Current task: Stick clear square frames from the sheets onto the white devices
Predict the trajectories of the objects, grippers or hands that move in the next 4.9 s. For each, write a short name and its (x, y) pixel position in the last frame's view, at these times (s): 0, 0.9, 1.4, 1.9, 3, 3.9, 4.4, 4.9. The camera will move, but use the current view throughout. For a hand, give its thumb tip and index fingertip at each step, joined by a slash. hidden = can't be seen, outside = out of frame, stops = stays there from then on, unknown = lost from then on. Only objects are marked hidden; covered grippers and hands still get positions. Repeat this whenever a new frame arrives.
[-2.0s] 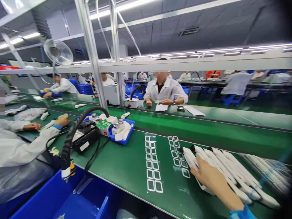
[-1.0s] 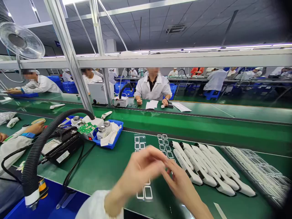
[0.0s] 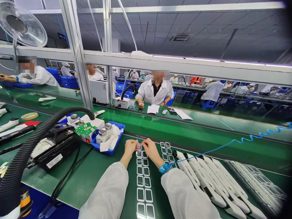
white handheld thermometer: (183, 164) (186, 172) (172, 174) outside outside outside outside outside
clear square frame with white border: (139, 147) hidden hidden outside outside outside outside outside
left hand: (138, 140)/(139, 143) (136, 138)/(135, 138) (147, 191)/(151, 198) outside outside outside outside outside
right hand: (143, 142)/(142, 146) (179, 158)/(178, 149) (182, 180)/(191, 158) outside outside outside outside outside

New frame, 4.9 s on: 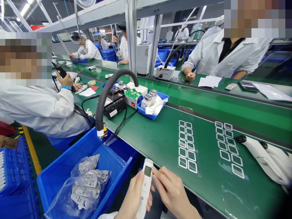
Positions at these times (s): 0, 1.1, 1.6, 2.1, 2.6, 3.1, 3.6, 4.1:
white handheld thermometer: (146, 186) (224, 108) (233, 101) (248, 83) stops
clear sheet of square frames: (187, 145) (187, 145) (186, 145) (186, 150) (191, 150) (182, 147) (188, 148) (186, 151)
clear square frame with white border: hidden (184, 122) (184, 122) (188, 124) (194, 124) (191, 123) (189, 121) hidden
left hand: (143, 169)/(152, 185) (179, 116)/(183, 116) (182, 120)/(184, 120) (191, 116)/(182, 124) (197, 119)/(192, 124) (194, 118)/(190, 124) (191, 116)/(188, 122) (199, 121)/(196, 125)
right hand: (156, 176)/(149, 169) (220, 119)/(226, 120) (224, 110)/(227, 108) (201, 122)/(198, 128) (209, 123)/(209, 125) (208, 124)/(205, 130) (208, 126)/(207, 131) (205, 126)/(204, 118)

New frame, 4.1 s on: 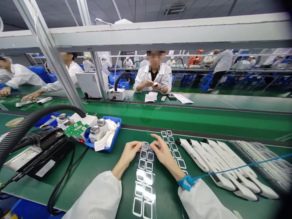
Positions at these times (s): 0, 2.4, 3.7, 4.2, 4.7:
white handheld thermometer: (194, 155) outside outside outside outside
clear sheet of square frames: (145, 178) (135, 173) stops
left hand: (144, 142)/(145, 144) outside outside outside outside
right hand: (151, 143)/(150, 135) outside outside outside outside

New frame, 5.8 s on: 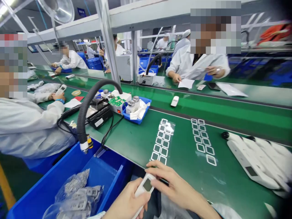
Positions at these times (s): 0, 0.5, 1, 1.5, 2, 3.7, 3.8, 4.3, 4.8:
white handheld thermometer: (142, 193) (190, 114) (214, 107) (186, 69) stops
white handheld thermometer: (247, 162) (247, 162) (247, 162) (247, 162) (247, 162) (84, 177) (86, 177) (88, 170) (95, 193)
clear square frame with white border: (164, 122) (164, 122) (164, 121) (163, 123) hidden (84, 161) (84, 161) (95, 161) (120, 170)
left hand: (152, 191)/(151, 192) (158, 119)/(159, 119) (162, 115)/(164, 118) (162, 117)/(164, 118) (163, 116)/(162, 117) (72, 168)/(88, 168) (74, 166)/(91, 168) (78, 159)/(94, 160) (89, 177)/(102, 177)
right hand: (152, 180)/(143, 174) (196, 120)/(198, 120) (210, 109)/(210, 110) (168, 119)/(167, 122) (190, 127)/(186, 124) (83, 158)/(88, 160) (84, 158)/(89, 160) (97, 157)/(102, 161) (122, 162)/(127, 167)

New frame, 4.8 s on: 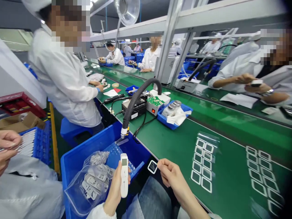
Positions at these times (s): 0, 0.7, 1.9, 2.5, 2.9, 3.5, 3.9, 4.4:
white handheld thermometer: (124, 175) (153, 192) (161, 196) (196, 199) (230, 165) outside (290, 130) (290, 130)
clear square frame with white border: (152, 167) (168, 181) (161, 179) (187, 194) (233, 173) hidden hidden hidden
left hand: (122, 160)/(129, 165) (149, 173)/(157, 185) (157, 177)/(163, 191) (189, 199)/(183, 204) (208, 144)/(206, 152) (210, 136)/(206, 139) (205, 135)/(204, 137) (206, 134)/(204, 137)
right hand: (157, 160)/(159, 167) (172, 175)/(175, 182) (170, 185)/(164, 183) (194, 187)/(185, 181) (245, 183)/(240, 178) (288, 144)/outside (228, 147)/(227, 149) (220, 145)/(216, 147)

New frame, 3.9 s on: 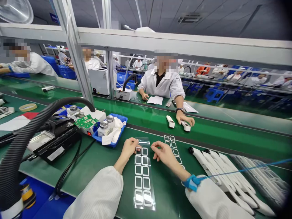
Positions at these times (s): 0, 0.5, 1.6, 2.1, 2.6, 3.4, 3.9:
white handheld thermometer: (204, 165) (204, 165) (183, 169) outside outside outside outside
clear square frame with white border: (138, 150) (137, 150) (142, 154) (98, 202) outside outside outside
left hand: (138, 140)/(138, 143) (137, 140)/(137, 144) (140, 150)/(138, 148) outside outside outside outside
right hand: (151, 146)/(152, 147) (147, 147)/(145, 149) (186, 150)/(194, 133) (105, 216)/(104, 209) outside outside outside

